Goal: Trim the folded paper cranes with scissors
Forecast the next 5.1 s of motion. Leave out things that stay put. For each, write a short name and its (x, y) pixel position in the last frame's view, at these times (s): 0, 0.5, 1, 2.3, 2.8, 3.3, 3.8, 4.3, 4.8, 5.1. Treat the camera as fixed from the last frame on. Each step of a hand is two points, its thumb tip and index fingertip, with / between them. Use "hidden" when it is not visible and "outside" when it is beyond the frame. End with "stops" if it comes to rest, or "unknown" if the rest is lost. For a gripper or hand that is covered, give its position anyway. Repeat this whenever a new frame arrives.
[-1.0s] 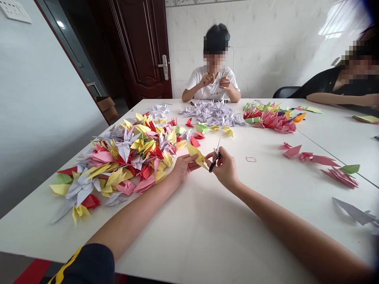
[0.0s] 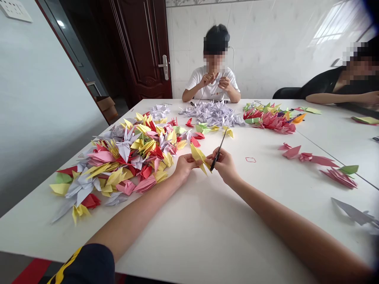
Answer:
black-handled scissors: (218, 152) (221, 153) (219, 153) (210, 166) (225, 153) (216, 151) (217, 153) (221, 152) (217, 151) (215, 152)
left hand: (206, 162)/(202, 158) (207, 163)/(204, 158) (203, 156)/(202, 158) (201, 155)/(200, 160) (201, 154)/(201, 157) (203, 156)/(202, 159) (205, 159)/(202, 157) (208, 162)/(205, 158) (205, 163)/(199, 148) (203, 164)/(204, 161)
right hand: (204, 161)/(215, 157) (205, 158)/(217, 158) (207, 157)/(218, 157) (210, 167)/(207, 164) (210, 157)/(216, 156) (204, 163)/(212, 158) (202, 163)/(212, 159) (206, 159)/(216, 156) (206, 160)/(207, 154) (207, 162)/(209, 158)

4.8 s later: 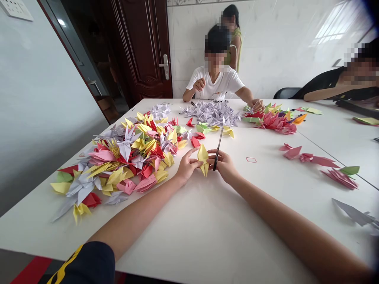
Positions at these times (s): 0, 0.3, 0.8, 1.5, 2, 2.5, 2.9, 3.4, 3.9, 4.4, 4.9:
left hand: (206, 162)/(200, 148) (204, 163)/(205, 161) (208, 163)/(200, 163) (199, 161)/(202, 163) (200, 154)/(198, 150) (208, 161)/(205, 158) (201, 155)/(203, 154) (208, 161)/(204, 154) (206, 160)/(197, 160) stops
right hand: (207, 160)/(208, 153) (207, 162)/(210, 158) (208, 157)/(212, 153) (206, 160)/(214, 158) (208, 159)/(218, 156) (207, 159)/(217, 156) (206, 160)/(216, 157) (207, 160)/(216, 157) (202, 162)/(213, 158) stops

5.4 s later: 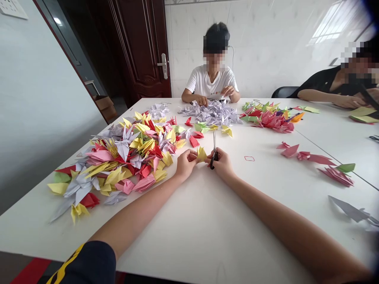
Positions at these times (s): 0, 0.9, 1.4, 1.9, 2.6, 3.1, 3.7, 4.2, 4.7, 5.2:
black-handled scissors: (214, 151) (219, 147) (217, 147) (218, 149) (217, 150) (221, 149) stops
left hand: (201, 160)/(197, 157) (201, 154)/(198, 153) (202, 149)/(200, 153) (207, 154)/(197, 155) (211, 157)/(203, 155) (201, 152)/(201, 146) (202, 150)/(203, 150) (201, 150)/(203, 149) (205, 155)/(202, 148) (206, 155)/(201, 149)
right hand: (202, 160)/(212, 157) (207, 154)/(215, 152) (207, 153)/(212, 152) (207, 153)/(212, 152) (207, 157)/(212, 154) (211, 155)/(216, 153) stops

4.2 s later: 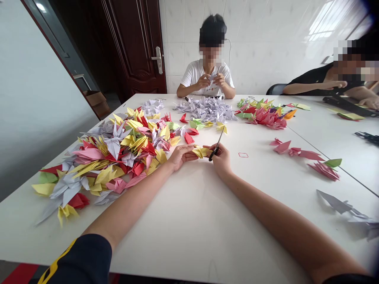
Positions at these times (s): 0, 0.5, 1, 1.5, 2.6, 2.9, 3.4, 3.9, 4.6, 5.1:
yellow paper crane: (201, 152) (201, 153) (200, 151) (200, 154) (191, 146) (189, 145) (190, 147) (191, 147) (190, 149) (198, 151)
black-handled scissors: (217, 146) (217, 146) (216, 145) (210, 144) (210, 145) (214, 143) (213, 148) (213, 149) (214, 147) (207, 145)
left hand: (195, 148)/(197, 147) (200, 152)/(196, 145) (200, 152)/(195, 147) (201, 156)/(200, 146) (192, 148)/(188, 143) (190, 145)/(187, 143) (192, 145)/(189, 145) (191, 146)/(189, 145) (191, 145)/(188, 146) (199, 149)/(194, 148)
right hand: (206, 152)/(211, 150) (205, 151)/(210, 150) (203, 151)/(210, 150) (203, 158)/(206, 151) (208, 150)/(210, 145) (214, 150)/(213, 143) (220, 153)/(217, 149) (223, 152)/(218, 150) (224, 151)/(219, 147) (199, 153)/(207, 146)

